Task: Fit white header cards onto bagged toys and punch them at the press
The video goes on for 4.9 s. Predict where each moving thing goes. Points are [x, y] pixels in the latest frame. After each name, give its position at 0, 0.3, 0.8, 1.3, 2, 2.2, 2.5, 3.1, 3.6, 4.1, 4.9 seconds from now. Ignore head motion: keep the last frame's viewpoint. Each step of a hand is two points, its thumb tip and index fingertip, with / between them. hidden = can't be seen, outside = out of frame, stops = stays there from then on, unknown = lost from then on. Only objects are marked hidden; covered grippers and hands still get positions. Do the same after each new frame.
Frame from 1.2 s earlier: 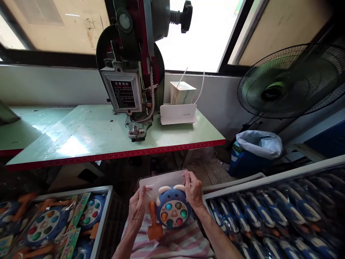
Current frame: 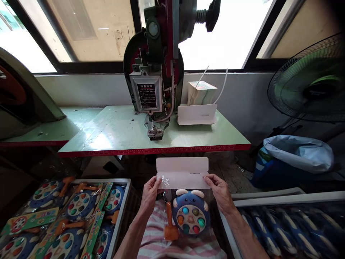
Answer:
header card, white with printed front: [182, 173] [183, 172] [182, 172] [182, 173] [182, 180] [182, 180] [182, 176] [169, 145] [166, 125] [166, 123] [151, 125]
bagged blue toy with orange hammer: [189, 214] [190, 214] [191, 214] [190, 216] [191, 214] [192, 215] [190, 209] [171, 167] [169, 153] [170, 151] [158, 151]
left hand: [162, 178]/[163, 177] [161, 176]/[163, 176] [164, 176]/[164, 176] [161, 179]/[162, 177] [162, 181]/[164, 180] [161, 181]/[165, 178] [164, 182]/[164, 176] [147, 147]/[144, 147] [147, 124]/[142, 125] [147, 123]/[142, 124] [131, 125]/[126, 127]
right hand: [205, 177]/[203, 179] [206, 176]/[206, 180] [208, 176]/[208, 179] [207, 178]/[209, 171] [209, 179]/[205, 178] [206, 179]/[204, 175] [206, 176]/[209, 175] [193, 143]/[199, 142] [185, 124]/[191, 124] [185, 122]/[190, 123] [170, 121]/[175, 121]

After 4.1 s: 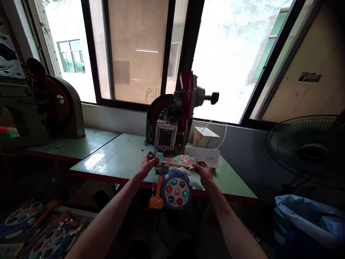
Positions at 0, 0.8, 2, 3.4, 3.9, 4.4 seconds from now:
header card, white with printed front: [175, 160] [162, 159] [146, 161] outside hidden hidden
bagged blue toy with orange hammer: [176, 190] [164, 187] [149, 189] outside hidden hidden
left hand: [159, 157]/[155, 157] [146, 157]/[140, 157] [137, 162]/[137, 165] [25, 250]/[23, 255] unknown
right hand: [193, 163]/[197, 164] [179, 159]/[184, 159] [164, 167]/[162, 172] [120, 187]/[115, 176] [119, 185]/[114, 173] [118, 187]/[115, 173]

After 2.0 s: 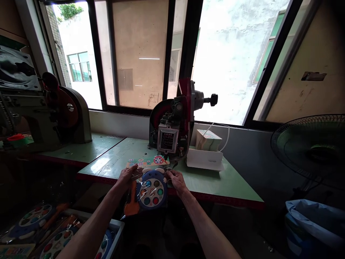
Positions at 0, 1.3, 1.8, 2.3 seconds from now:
header card, white with printed front: [148, 163] outside hidden hidden
bagged blue toy with orange hammer: [151, 191] outside hidden hidden
left hand: [140, 165]/[139, 168] [36, 250]/[34, 256] unknown
right hand: [166, 169]/[164, 174] [124, 190]/[119, 179] [123, 188]/[118, 176] [122, 190]/[119, 176]

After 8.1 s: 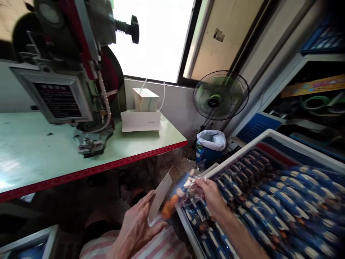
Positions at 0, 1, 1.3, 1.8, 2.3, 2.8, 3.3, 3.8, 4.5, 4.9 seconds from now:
header card, white with printed front: [161, 194] [130, 202] [133, 200] [130, 193] [134, 187] [131, 184] [132, 183] [131, 184] [132, 184] [135, 191]
bagged blue toy with orange hammer: [182, 190] [142, 222] [145, 230] [144, 230] [144, 226] [140, 224] stops
left hand: [159, 218]/[157, 194] [113, 217]/[123, 215] [109, 213]/[119, 212] [108, 209]/[113, 202] [106, 205]/[109, 201] [104, 202]/[107, 201] [107, 198]/[108, 197] [107, 200]/[107, 202] [106, 200]/[106, 201] [107, 202]/[108, 194]
right hand: [195, 179]/[194, 183] [155, 178]/[152, 186] [157, 183]/[154, 187] [157, 181]/[155, 186] [158, 180]/[156, 184] [158, 178]/[158, 181] [158, 177]/[159, 179] [158, 178]/[160, 174] [159, 180]/[158, 169] [159, 180]/[159, 179]

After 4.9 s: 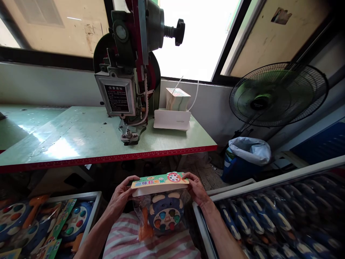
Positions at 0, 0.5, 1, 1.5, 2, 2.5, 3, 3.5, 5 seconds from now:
header card, white with printed front: [160, 182] [160, 181] [159, 178] [149, 155] [142, 129] [143, 129] [126, 129] [124, 129] [103, 174]
bagged blue toy with orange hammer: [164, 214] [165, 212] [164, 211] [149, 175] [146, 158] [146, 157] [132, 158] [132, 159] [129, 205]
left hand: [138, 184]/[139, 178] [138, 184]/[142, 180] [139, 186]/[137, 181] [126, 160]/[119, 163] [121, 129]/[115, 130] [121, 129]/[115, 129] [103, 129]/[96, 131] [99, 132]/[96, 134] [94, 192]/[104, 191]
right hand: [184, 179]/[184, 178] [183, 179]/[182, 174] [181, 176]/[186, 175] [171, 152]/[177, 151] [161, 128]/[167, 129] [161, 127]/[167, 127] [148, 125]/[153, 125] [144, 125]/[150, 125] [122, 162]/[130, 170]

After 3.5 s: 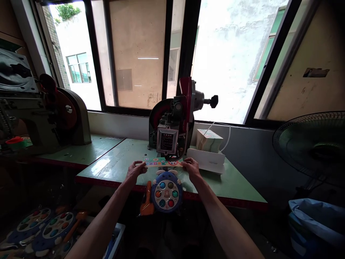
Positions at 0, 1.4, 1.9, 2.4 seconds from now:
header card, white with printed front: [164, 163] [142, 202] outside outside
bagged blue toy with orange hammer: [167, 193] [160, 251] outside outside
left hand: [148, 162]/[144, 163] [133, 219]/[138, 222] outside outside
right hand: [180, 161]/[185, 161] [160, 194]/[164, 205] [133, 228]/[140, 240] outside

